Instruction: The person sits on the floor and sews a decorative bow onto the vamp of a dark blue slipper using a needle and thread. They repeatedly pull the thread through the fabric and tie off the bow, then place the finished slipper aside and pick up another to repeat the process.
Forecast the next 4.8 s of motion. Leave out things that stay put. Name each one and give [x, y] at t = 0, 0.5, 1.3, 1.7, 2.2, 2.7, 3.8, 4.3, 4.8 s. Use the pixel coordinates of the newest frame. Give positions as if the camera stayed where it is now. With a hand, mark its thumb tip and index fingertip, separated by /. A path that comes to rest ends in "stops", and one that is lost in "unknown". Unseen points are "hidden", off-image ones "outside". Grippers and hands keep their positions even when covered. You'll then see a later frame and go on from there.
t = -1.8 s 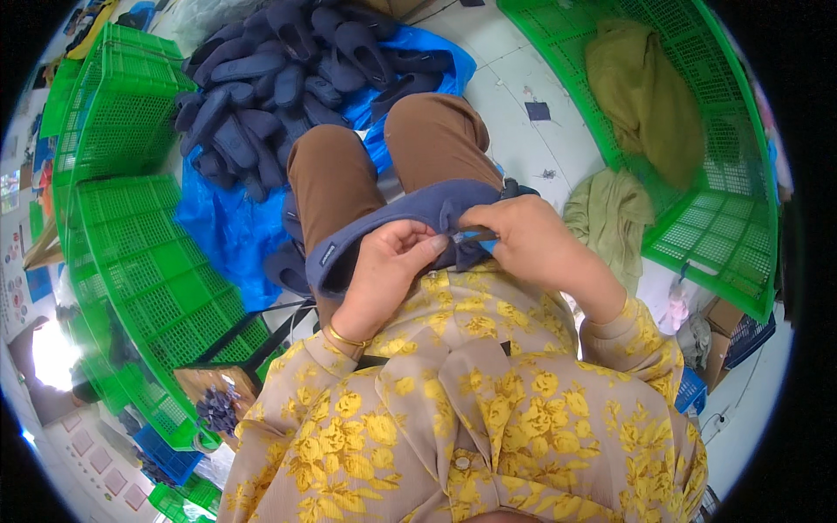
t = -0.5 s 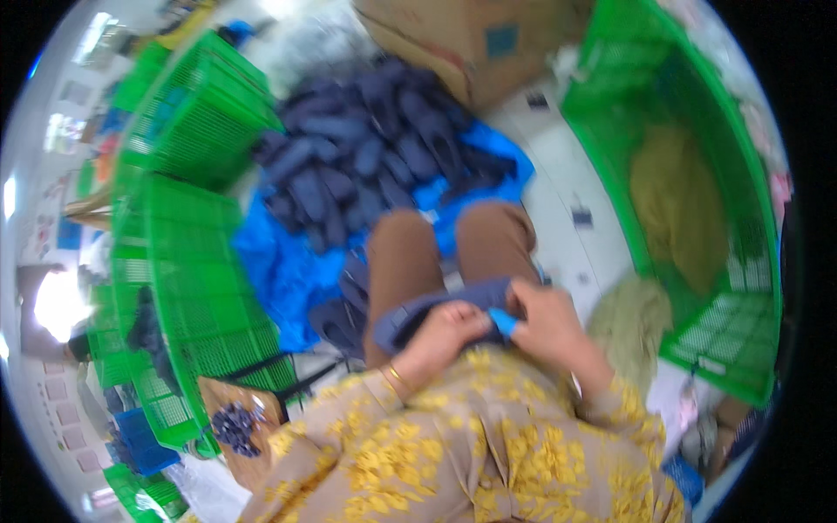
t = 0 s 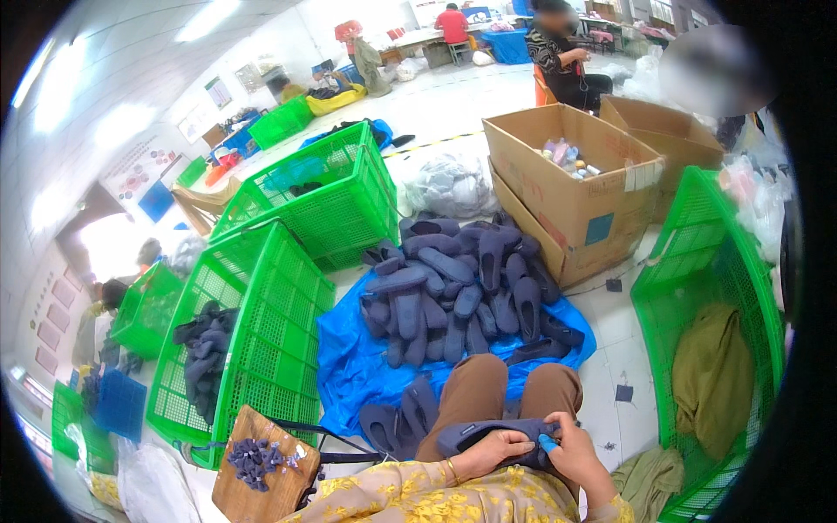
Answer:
dark blue slipper with bow: [498, 435] [502, 434] [504, 436] [512, 380] [494, 404] [502, 409] stops
black thread snips: hidden hidden [574, 443] [604, 423] [645, 390] [530, 436] [516, 439] stops
left hand: [531, 447]/[534, 452] [529, 454]/[539, 452] [542, 451]/[539, 455] [498, 440]/[496, 432] [471, 447]/[479, 436] [471, 453]/[472, 439] [471, 452]/[473, 442] stops
right hand: [549, 443]/[554, 421] [539, 461]/[535, 445] [552, 443]/[552, 442] [530, 441]/[529, 435] [632, 388]/[625, 381] [505, 456]/[499, 445] [498, 458]/[486, 448] [491, 459]/[489, 440] [493, 446]/[486, 437]

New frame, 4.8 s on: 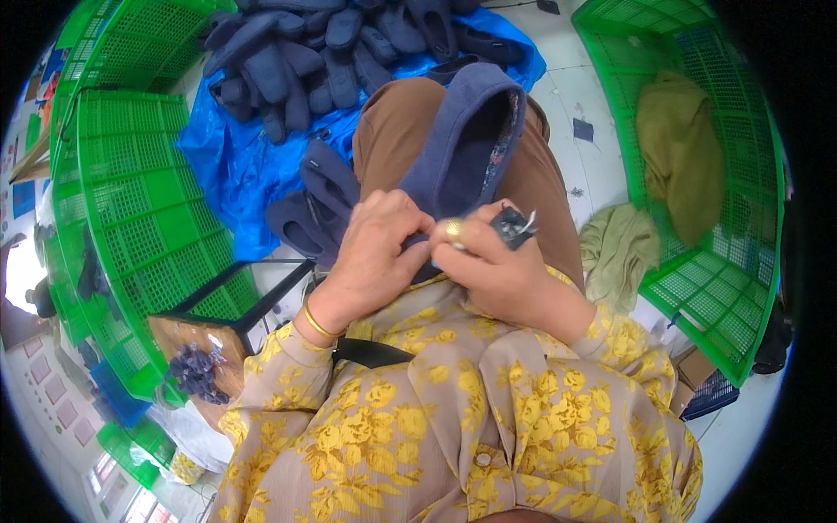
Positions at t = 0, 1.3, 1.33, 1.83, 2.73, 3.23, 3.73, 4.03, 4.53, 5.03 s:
black thread snips: [507, 230] [511, 230] [511, 230] [492, 227] [452, 217] [664, 193] [496, 248] [494, 249] [480, 240] [472, 232]
sewing needle with dark thread: hidden [452, 239] [450, 240] [442, 238] [418, 230] [611, 262] [452, 246] [451, 245] [441, 244] [425, 234]
left hand: [429, 245]/[429, 232] [426, 252]/[427, 238] [426, 252]/[427, 238] [422, 253]/[425, 239] [423, 258]/[429, 247] [429, 252]/[432, 241] [426, 251]/[423, 240] [426, 250]/[422, 239] [425, 256]/[425, 249] [423, 260]/[427, 252]
right hand: [460, 244]/[445, 235] [485, 262]/[460, 240] [485, 262]/[460, 239] [473, 256]/[453, 235] [448, 229]/[438, 212] [697, 205]/[686, 197] [487, 269]/[463, 247] [484, 265]/[461, 244] [471, 261]/[461, 242] [461, 253]/[450, 236]

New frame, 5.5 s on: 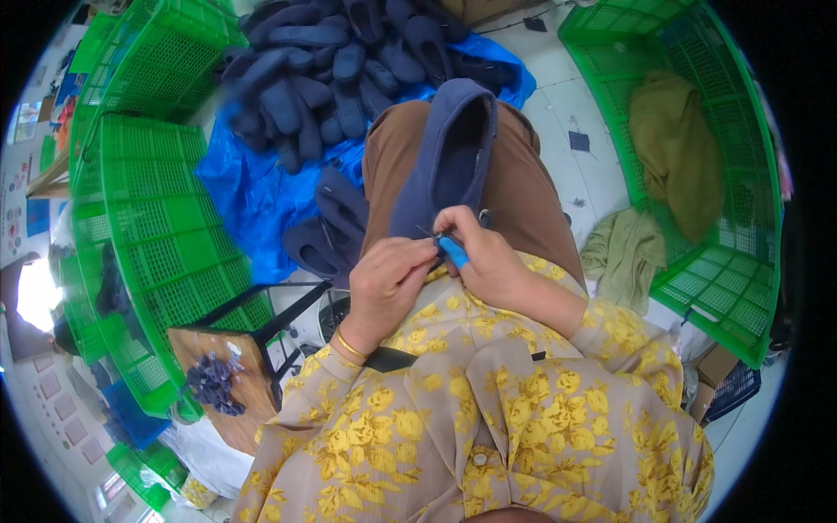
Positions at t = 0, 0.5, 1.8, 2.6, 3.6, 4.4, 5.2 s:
dark blue slipper with bow: [443, 170] [447, 168] [455, 214] [453, 216] [456, 212] [462, 213] [462, 204]
black thread snips: [479, 225] [457, 222] [631, 277] [644, 277] [534, 200] [527, 219] [526, 242]
left hand: [428, 261]/[431, 250] [428, 267]/[436, 257] [456, 188]/[447, 180] [462, 173]/[439, 173] [469, 160]/[465, 169] [466, 148]/[446, 173] [472, 247]/[481, 213]
right hand: [452, 251]/[446, 225] [448, 241]/[438, 236] [595, 295]/[594, 270] [629, 266]/[626, 264] [509, 215]/[512, 203] [502, 240]/[513, 235] [501, 267]/[518, 256]

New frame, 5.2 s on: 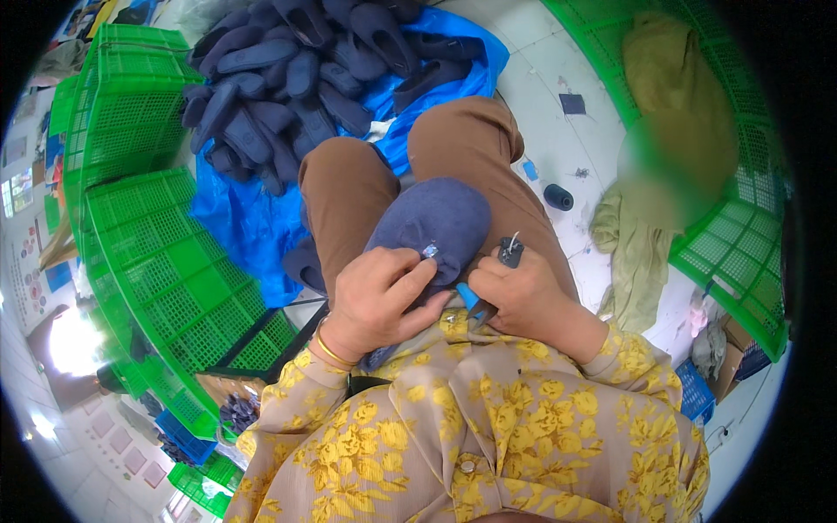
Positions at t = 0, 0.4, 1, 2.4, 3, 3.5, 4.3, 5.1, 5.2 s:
black thread snips: [500, 272] [512, 255] [528, 256] [492, 241] [480, 233] [482, 235] [475, 232] [499, 150] [549, 176]
left hand: [435, 292]/[435, 263] [434, 259]/[431, 234] [429, 247]/[421, 228] [410, 228]/[412, 220] [409, 228]/[414, 221] [413, 225]/[421, 222] [416, 218]/[425, 227] [430, 215]/[431, 217] [433, 211]/[429, 214]
right hand: [474, 302]/[488, 293] [478, 285]/[493, 280] [490, 269]/[507, 282] [469, 259]/[457, 247] [454, 252]/[451, 240] [470, 257]/[445, 238] [456, 257]/[453, 222] [442, 177]/[440, 160] [502, 190]/[506, 167]

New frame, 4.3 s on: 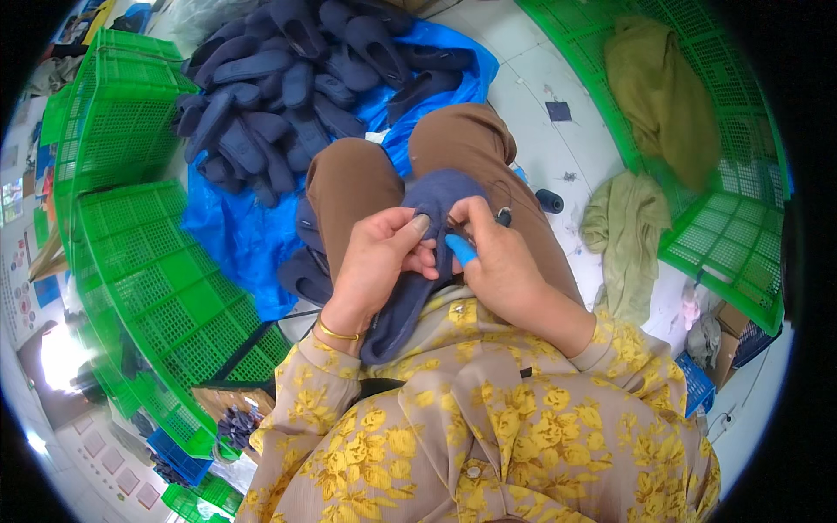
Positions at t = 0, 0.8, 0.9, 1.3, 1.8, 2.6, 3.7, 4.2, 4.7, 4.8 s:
dark blue slipper with bow: [422, 258] [427, 251] [428, 247] [435, 249] [435, 257] [424, 265] [430, 252] [432, 251] [439, 254] [441, 258]
black thread snips: [479, 228] [511, 137] [558, 154] [742, 390] [513, 488] [490, 209] [569, 171] [718, 211] [555, 439] [538, 453]
sewing needle with dark thread: [445, 225] hidden hidden hidden hidden hidden [531, 177] [530, 243] [514, 363] [506, 394]
left hand: [422, 216]/[430, 225] [436, 212]/[435, 216] [438, 208]/[433, 213] [438, 208]/[432, 207] [454, 228]/[440, 233] [431, 233]/[431, 233] [427, 221]/[397, 225] [438, 215]/[429, 211] [440, 225]/[433, 221] [457, 239]/[442, 245]
right hand: [461, 253]/[457, 218] [461, 163]/[459, 147] [519, 169]/[522, 148] [747, 419]/[701, 396] [524, 498]/[459, 522] [479, 242]/[450, 228] [549, 165]/[546, 165] [727, 211]/[711, 231] [576, 462]/[521, 495] [557, 473]/[505, 508]

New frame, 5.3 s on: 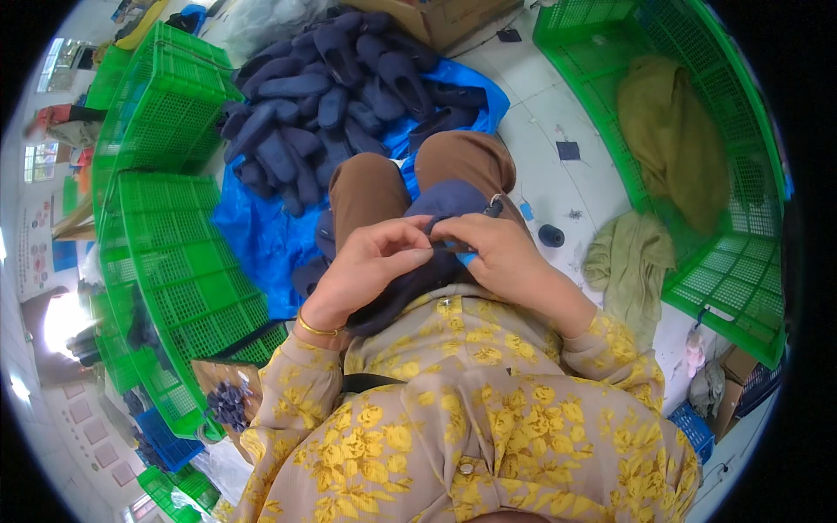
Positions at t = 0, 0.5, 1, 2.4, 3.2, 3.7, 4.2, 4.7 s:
dark blue slipper with bow: [418, 261] [420, 261] [425, 247] [430, 248] [420, 258] [419, 257] stops
black thread snips: [471, 231] [470, 232] [501, 190] [641, 171] [467, 223] [469, 220] [498, 209] [518, 256]
sewing needle with dark thread: [433, 241] [435, 244] [452, 213] [580, 196] hidden hidden hidden hidden
left hand: [424, 256]/[428, 251] [425, 251]/[429, 249] [425, 252]/[428, 250] [436, 230]/[437, 223] [426, 222]/[429, 226] [426, 226]/[424, 227] [403, 218]/[401, 218] [401, 248]/[395, 216]
right hand: [467, 250]/[441, 234] [464, 251]/[448, 239] [473, 187]/[468, 186] [619, 166]/[608, 157] [466, 249]/[466, 238] [463, 247]/[462, 240] [468, 243]/[464, 211] [495, 270]/[488, 244]

